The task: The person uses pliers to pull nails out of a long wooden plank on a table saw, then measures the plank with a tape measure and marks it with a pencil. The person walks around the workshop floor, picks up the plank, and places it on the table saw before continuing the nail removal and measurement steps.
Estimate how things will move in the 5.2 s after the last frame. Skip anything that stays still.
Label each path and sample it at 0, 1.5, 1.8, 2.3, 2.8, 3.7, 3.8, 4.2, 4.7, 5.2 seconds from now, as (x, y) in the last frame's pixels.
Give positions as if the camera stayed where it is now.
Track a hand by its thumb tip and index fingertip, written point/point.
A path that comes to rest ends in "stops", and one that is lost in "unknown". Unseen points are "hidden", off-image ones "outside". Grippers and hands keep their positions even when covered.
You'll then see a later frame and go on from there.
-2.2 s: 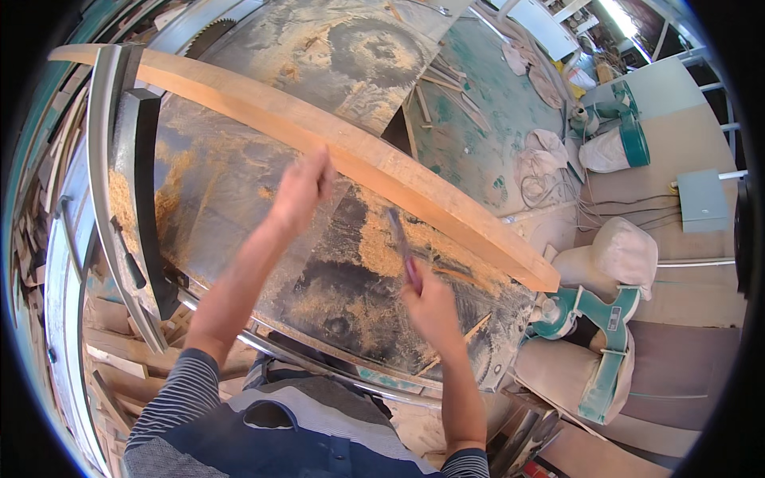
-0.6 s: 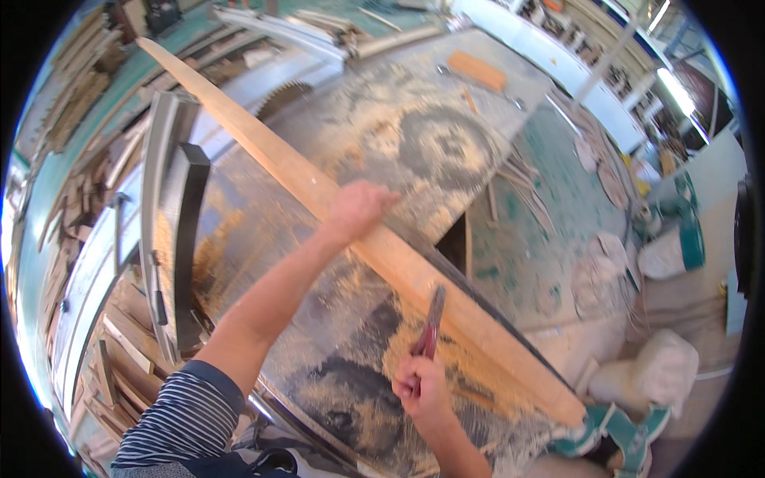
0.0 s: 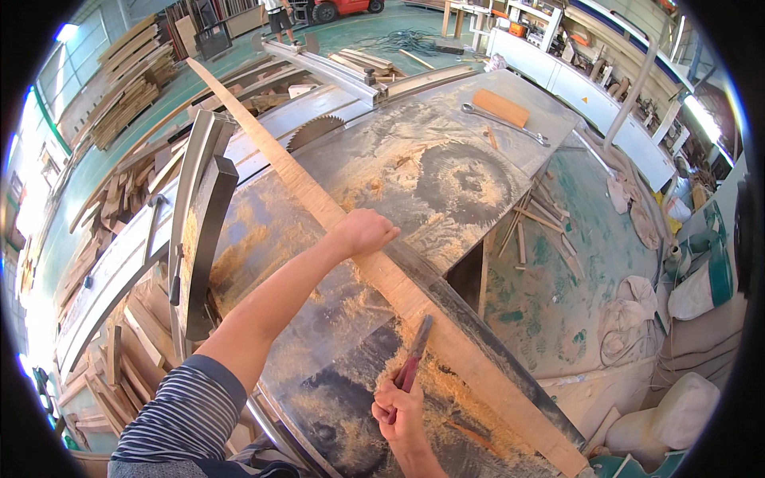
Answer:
long wooden plank: (341, 225) (338, 208) (335, 209) (317, 227) (302, 251) (331, 333) (326, 337) stops
red-handled pliers: (415, 355) (425, 350) (419, 358) (397, 384) (385, 411) (349, 431) (347, 432) (350, 432) (349, 427) (347, 419)
left hand: (396, 231)/(378, 238) (408, 241)/(408, 244) (405, 248)/(405, 249) (388, 254)/(378, 256) (362, 267)/(349, 274) (356, 281)/(336, 287) (338, 261)/(328, 284) (318, 409)/(310, 419) (345, 412)/(351, 435) (353, 451)/(338, 448)
right hand: (379, 395)/(393, 377) (417, 377)/(406, 358) (411, 384)/(402, 364) (384, 417)/(385, 403) (381, 448)/(374, 426) (325, 449)/(335, 436) (324, 451)/(332, 441) (324, 449)/(327, 444) (314, 450)/(319, 451) (299, 460)/(309, 456)

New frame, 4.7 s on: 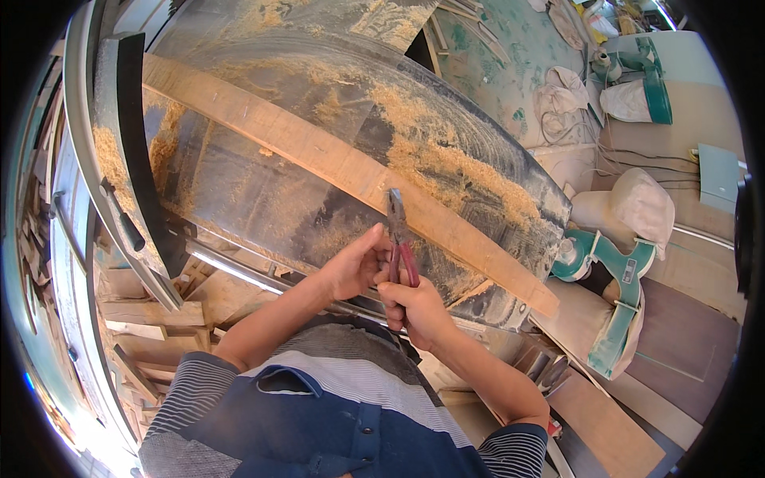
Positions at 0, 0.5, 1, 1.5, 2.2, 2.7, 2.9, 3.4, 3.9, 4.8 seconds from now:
long wooden plank: (335, 161) (335, 161) (335, 161) (335, 161) (335, 161) (335, 161) (335, 161) (298, 143) (300, 145) (288, 131)
red-handled pliers: (399, 239) (391, 232) (382, 236) (417, 234) (357, 272) (327, 205) (333, 201) (339, 200) (341, 218) (341, 198)
small bent nail: (385, 189) (385, 189) (375, 194) (358, 202) (334, 215) (287, 214) hidden hidden hidden hidden
left hand: (382, 226)/(397, 249) (418, 262)/(400, 269) (413, 258)/(395, 266) (442, 261)/(420, 273) (314, 204)/(338, 217) (269, 191)/(282, 205) (262, 168)/(270, 188) (306, 78)/(303, 74) (291, 65)/(292, 72) (324, 185)/(334, 210)
right hand: (382, 286)/(385, 284) (376, 308)/(380, 297) (385, 311)/(375, 299) (432, 299)/(412, 300) (364, 323)/(345, 291) (341, 246)/(304, 228) (351, 240)/(312, 226) (356, 239)/(328, 232) (347, 269)/(319, 244) (340, 241)/(322, 227)

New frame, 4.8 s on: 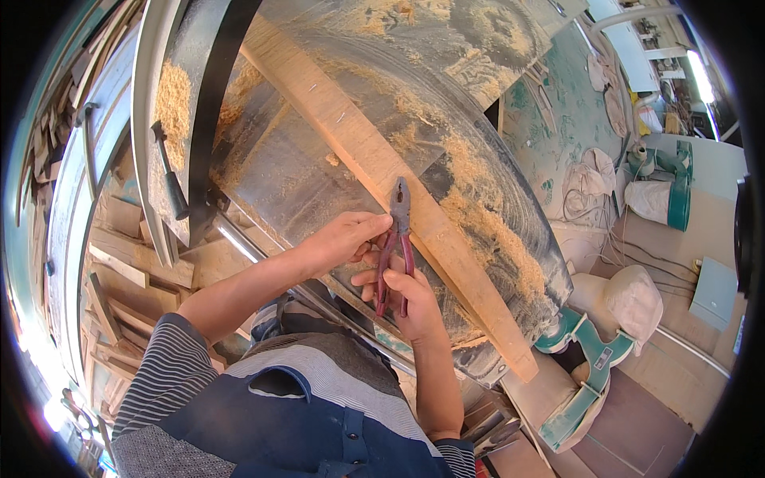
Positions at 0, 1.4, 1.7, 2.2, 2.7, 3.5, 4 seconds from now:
red-handled pliers: (398, 235) (398, 238) (404, 233) (409, 225) (403, 223) (407, 221) (371, 255)
left hand: (388, 219)/(387, 243) (401, 231)/(387, 255) (404, 231)/(394, 258) (450, 252)/(437, 263) (449, 245)/(424, 272) (444, 244)/(429, 265) (317, 234)/(301, 250)
right hand: (387, 276)/(370, 254) (396, 290)/(366, 266) (402, 280)/(385, 272) (407, 278)/(405, 279) (415, 279)/(413, 275) (428, 272)/(429, 267) (397, 290)/(404, 286)

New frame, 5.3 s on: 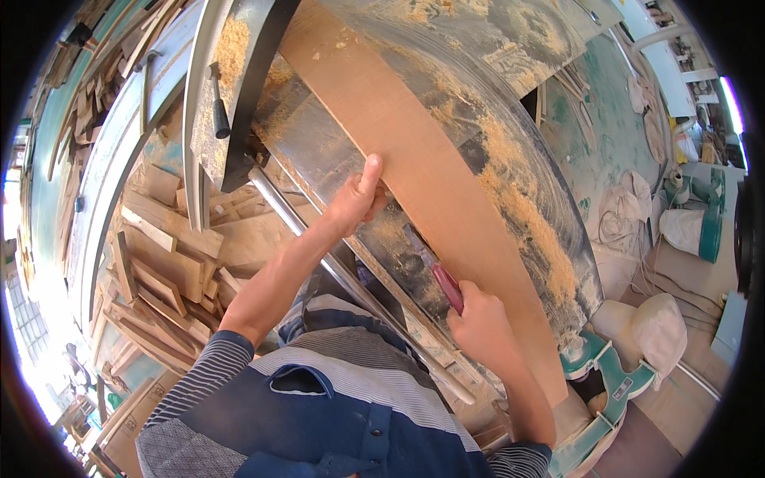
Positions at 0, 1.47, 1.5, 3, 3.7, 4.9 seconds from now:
long wooden plank: (406, 161) (401, 143) (407, 147) (494, 176) (480, 169) (493, 164)
red-handled pliers: (435, 268) (495, 306) (499, 307) (515, 269) (522, 257) (509, 266)
left hand: (372, 154)/(387, 200) (457, 242)/(433, 263) (457, 244)/(431, 261) (510, 213)/(479, 221) (516, 115)/(498, 110) (472, 220)/(458, 222)
right hand: (456, 311)/(463, 300) (514, 340)/(498, 326) (516, 338)/(499, 323) (504, 302)/(490, 265) (496, 273)/(497, 255) (483, 289)/(481, 250)

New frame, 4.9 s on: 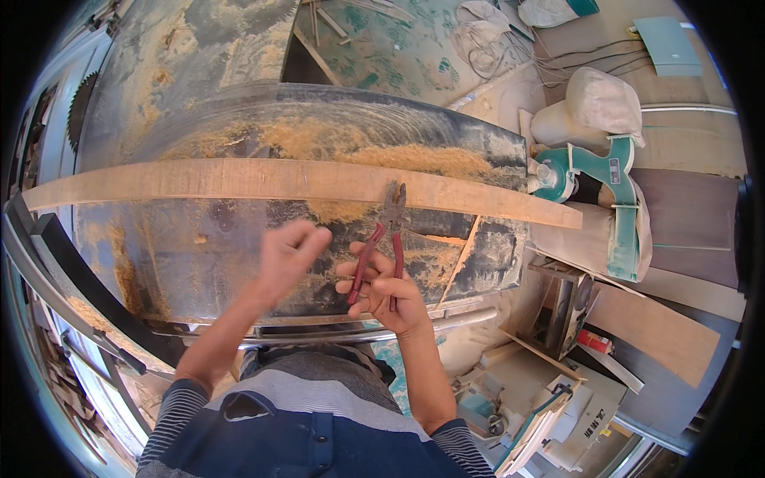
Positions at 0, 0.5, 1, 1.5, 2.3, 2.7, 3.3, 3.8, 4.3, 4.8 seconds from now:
red-handled pliers: (387, 237) (381, 234) (387, 230) (396, 219) (404, 220) (404, 211) (399, 227) (359, 308) (391, 283) (337, 229)
left hand: (323, 235)/(316, 246) (360, 280)/(367, 266) (381, 236)/(377, 249) (429, 245)/(410, 261) (427, 254)/(416, 246) (417, 251)/(428, 227) (393, 233)/(432, 215) (327, 267)/(344, 276) (337, 270)/(315, 258) (329, 240)/(333, 243)
right hand: (380, 281)/(355, 246) (376, 279)/(350, 248) (377, 266)/(363, 260) (385, 267)/(388, 273) (400, 273)/(399, 272) (401, 261)/(410, 250) (409, 267)/(426, 238) (378, 332)/(377, 314) (392, 319)/(381, 300) (341, 286)/(324, 251)

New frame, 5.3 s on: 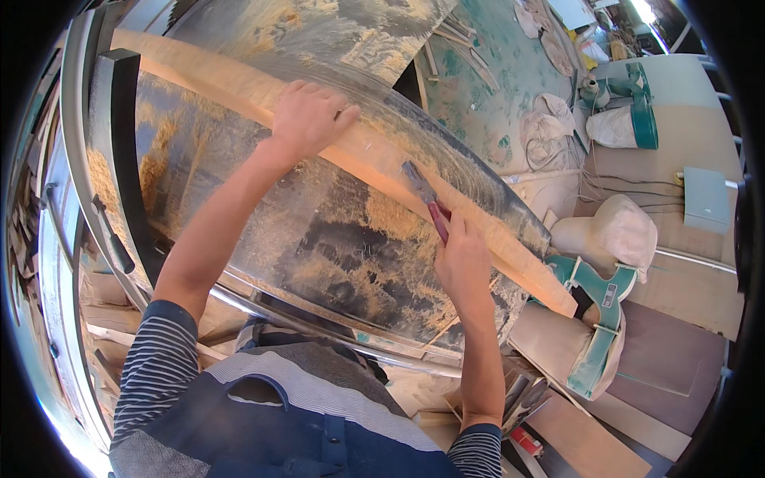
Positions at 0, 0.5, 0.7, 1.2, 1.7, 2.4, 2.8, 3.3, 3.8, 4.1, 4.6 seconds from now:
long wooden plank: (335, 137) (333, 137) (332, 138) (337, 139) (346, 143) (349, 135) (356, 135) (369, 137) (359, 139) (346, 144) (342, 150)
red-handled pliers: (429, 201) (432, 205) (427, 204) (420, 216) (410, 222) (422, 219) (395, 277) (401, 295) (415, 204) (413, 188) (404, 189)
small metal nail: (401, 167) (401, 167) (401, 167) (403, 167) (407, 167) (435, 166) (382, 235) hidden hidden hidden hidden
left hand: (348, 109)/(337, 106) (354, 109)/(334, 113) (354, 109)/(334, 114) (355, 109)/(336, 112) (347, 113)/(326, 119) (344, 104)/(327, 111) (349, 96)/(328, 104) (360, 92)/(336, 100) (354, 99)/(334, 110) (353, 108)/(335, 120) (352, 113)/(333, 124)
right hand: (446, 242)/(456, 215) (454, 247)/(460, 222) (445, 246)/(451, 223) (419, 265)/(426, 252) (403, 289)/(403, 264) (450, 272)/(435, 263) (402, 318)/(387, 300) (400, 330)/(392, 307) (433, 247)/(436, 215) (433, 228)/(434, 197) (412, 229)/(423, 212)

